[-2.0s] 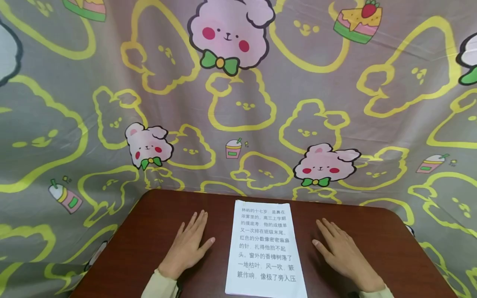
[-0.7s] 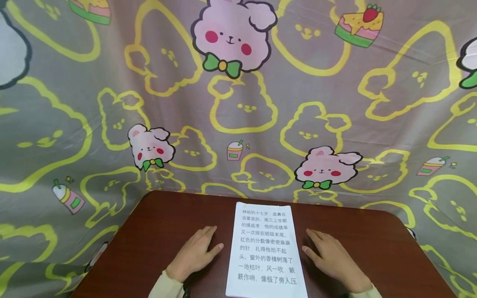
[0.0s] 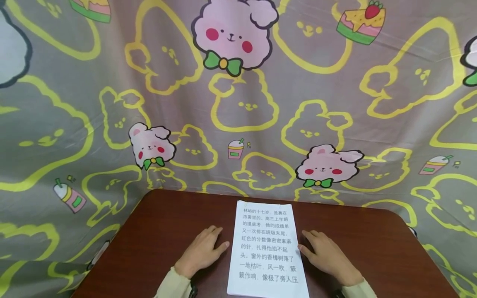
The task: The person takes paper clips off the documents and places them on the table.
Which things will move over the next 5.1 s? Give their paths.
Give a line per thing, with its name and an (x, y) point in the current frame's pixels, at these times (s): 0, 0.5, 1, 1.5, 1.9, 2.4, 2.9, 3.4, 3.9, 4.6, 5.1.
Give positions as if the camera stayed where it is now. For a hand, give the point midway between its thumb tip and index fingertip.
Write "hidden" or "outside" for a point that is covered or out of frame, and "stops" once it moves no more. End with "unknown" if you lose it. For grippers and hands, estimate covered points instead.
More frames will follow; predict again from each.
left hand: (224, 237) (227, 238) (228, 239) (234, 243) (236, 243) (236, 243) (236, 242) (235, 239) (235, 231) stops
right hand: (300, 241) (298, 241) (297, 242) (296, 242) (295, 241) (296, 242) (297, 240) (297, 238) (298, 236) (301, 236) (301, 231)

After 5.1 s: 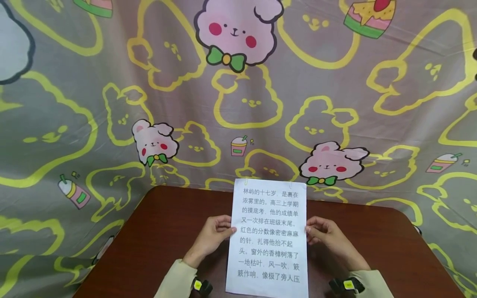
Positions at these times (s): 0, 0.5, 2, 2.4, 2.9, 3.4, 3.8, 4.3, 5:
right hand: (304, 229) (309, 216) (298, 184) (294, 187) (294, 187) (294, 186) (294, 185) (296, 184) (301, 182)

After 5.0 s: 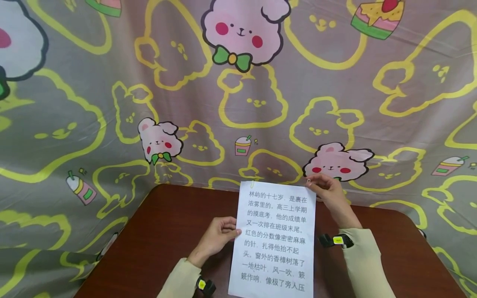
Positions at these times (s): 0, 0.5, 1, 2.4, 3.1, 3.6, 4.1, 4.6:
pale pink paper clip: (309, 181) (317, 184) (322, 194) (320, 230) (322, 238) (325, 242) stops
right hand: (305, 182) (315, 184) (320, 193) (321, 228) (323, 238) stops

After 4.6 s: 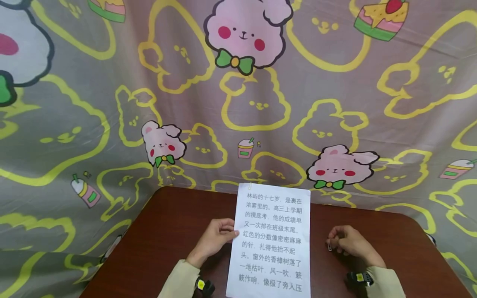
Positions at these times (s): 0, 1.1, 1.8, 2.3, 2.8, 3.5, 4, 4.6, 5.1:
right hand: (329, 242) (314, 208) (298, 193) (289, 188) (271, 184) (256, 187) stops

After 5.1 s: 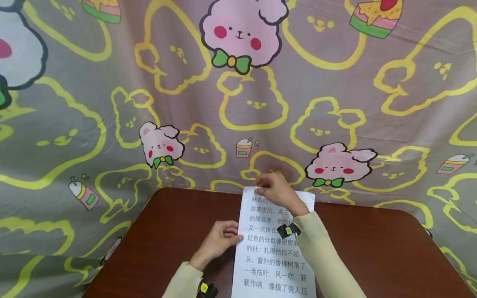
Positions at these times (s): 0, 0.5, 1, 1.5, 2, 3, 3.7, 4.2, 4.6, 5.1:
stack of printed documents: (276, 243) (277, 244) (276, 245) (271, 242) (268, 241) (268, 240) stops
yellow paper clip: (256, 188) (258, 185) (260, 183) (276, 179) (296, 185) (315, 209) (319, 231) (317, 237) (315, 240) (314, 240)
right hand: (254, 190) (256, 188) (258, 184) (274, 181) (294, 185) (314, 210) (319, 232) (319, 237) (316, 240) (315, 239)

